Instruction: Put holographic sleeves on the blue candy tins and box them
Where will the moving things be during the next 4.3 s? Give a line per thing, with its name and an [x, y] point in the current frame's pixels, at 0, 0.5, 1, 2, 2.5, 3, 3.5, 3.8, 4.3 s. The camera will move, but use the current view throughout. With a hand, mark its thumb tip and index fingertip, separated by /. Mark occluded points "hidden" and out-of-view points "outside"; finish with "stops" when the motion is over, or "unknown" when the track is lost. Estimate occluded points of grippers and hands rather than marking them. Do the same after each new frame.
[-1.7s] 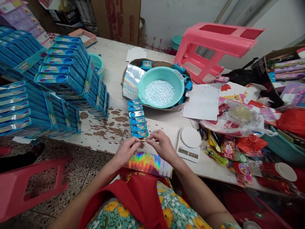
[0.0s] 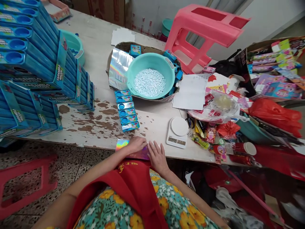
holographic sticker sheet: [137, 151] [136, 148] [130, 154] [130, 154] [130, 154] [130, 154] [138, 150] [138, 149] [138, 147]
left hand: [147, 143]/[144, 146] [146, 136]/[151, 134] [149, 144]/[150, 145] [121, 124]/[122, 122] [118, 120]/[120, 119] [127, 131]/[121, 122] [144, 143]/[142, 146] [144, 142]/[141, 146] [144, 139]/[142, 142]
right hand: [149, 154]/[147, 146] [157, 142]/[158, 144] [151, 141]/[151, 143] [131, 120]/[131, 121] [130, 118]/[129, 119] [133, 116]/[137, 116] [147, 147]/[146, 141] [148, 151]/[144, 142] [153, 146]/[152, 147]

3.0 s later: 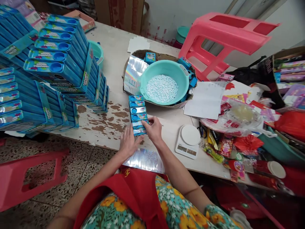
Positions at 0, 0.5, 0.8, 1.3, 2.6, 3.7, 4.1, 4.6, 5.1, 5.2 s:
holographic sticker sheet: [144, 160] [148, 155] [147, 154] [147, 152] [144, 159] [148, 154] [148, 158] [145, 161] stops
left hand: [138, 135]/[132, 125] [153, 149]/[150, 151] [153, 147]/[149, 151] [153, 145]/[151, 148] [129, 120]/[129, 116] [147, 144]/[146, 148] [150, 143]/[154, 138] [131, 116]/[132, 113] [128, 114]/[130, 111] [128, 117]/[130, 111]
right hand: [145, 121]/[148, 121] [156, 153]/[155, 147] [157, 157]/[153, 148] [163, 154]/[162, 154] [141, 115]/[145, 114] [153, 156]/[149, 154] [162, 146]/[162, 147] [139, 114]/[140, 114] [139, 109]/[142, 106] [139, 108]/[142, 106]

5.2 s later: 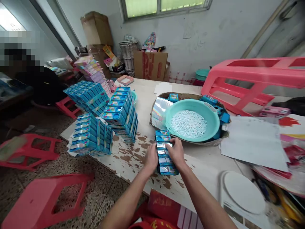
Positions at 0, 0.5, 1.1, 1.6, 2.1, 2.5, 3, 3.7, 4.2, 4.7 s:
holographic sticker sheet: [174, 212] [180, 213] [179, 201] [180, 211] [180, 211] [180, 211] [177, 206] [174, 200] [179, 207] [175, 212]
left hand: [155, 149]/[157, 144] [172, 194]/[172, 191] [171, 183]/[170, 187] [180, 191]/[182, 187] [157, 142]/[158, 139] [157, 138]/[157, 136] [166, 189]/[165, 187] [167, 184]/[166, 189] [174, 192]/[174, 178] [157, 132]/[157, 131]
right hand: [167, 142]/[169, 140] [196, 180]/[193, 177] [178, 206]/[175, 202] [190, 192]/[192, 195] [165, 139]/[165, 141] [165, 135]/[167, 133] [184, 186]/[181, 178] [174, 202]/[173, 203] [188, 190]/[189, 192] [165, 132]/[166, 133]

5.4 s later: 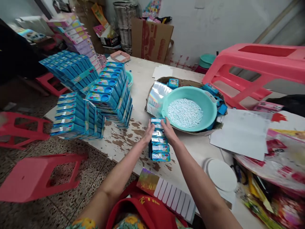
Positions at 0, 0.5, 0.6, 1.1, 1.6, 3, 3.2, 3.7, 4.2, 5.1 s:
holographic sticker sheet: [165, 193] [165, 193] [165, 193] [165, 193] [163, 182] [160, 194] stops
pack of blue candy tins: [159, 140] [140, 151] [126, 157] [115, 148] stops
left hand: [152, 124]/[152, 120] [131, 143]/[139, 139] [118, 148]/[127, 145] [121, 154]/[119, 147] [153, 168]/[152, 174] [149, 159]/[151, 160] [150, 160]/[151, 159] [144, 154]/[148, 154] [152, 160]/[152, 159] [147, 160]/[150, 157]
right hand: [162, 122]/[167, 117] [136, 148]/[142, 134] [126, 151]/[133, 137] [138, 147]/[135, 142] [156, 179]/[154, 168] [157, 158]/[160, 161] [158, 157]/[159, 159] [160, 158]/[162, 161] [158, 160]/[160, 163] [159, 154]/[163, 153]

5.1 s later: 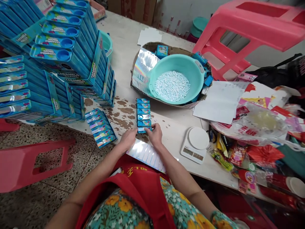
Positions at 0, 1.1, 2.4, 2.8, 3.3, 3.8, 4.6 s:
holographic sticker sheet: [147, 155] [151, 156] [149, 160] [153, 159] [153, 154] [149, 148] [149, 148]
left hand: [136, 136]/[139, 133] [138, 144]/[140, 145] [137, 127]/[136, 126] [136, 145]/[133, 149] [134, 142]/[132, 147] [142, 134]/[142, 137] [138, 118]/[138, 117]
right hand: [147, 129]/[151, 128] [143, 154]/[141, 153] [150, 122]/[153, 121] [139, 147]/[137, 142] [139, 148]/[139, 149] [147, 129]/[148, 131] [147, 117]/[150, 117]

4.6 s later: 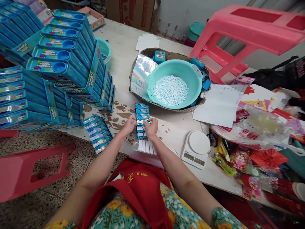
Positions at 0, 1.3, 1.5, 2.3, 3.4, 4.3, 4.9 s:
holographic sticker sheet: [149, 151] [150, 156] [152, 158] [150, 166] [150, 166] [169, 191] [192, 177]
right hand: [146, 120]/[149, 121] [135, 153]/[132, 148] [134, 153]/[133, 153] [144, 119]/[144, 121] [150, 116]/[152, 114] [193, 186]/[187, 174] [212, 204]/[206, 189]

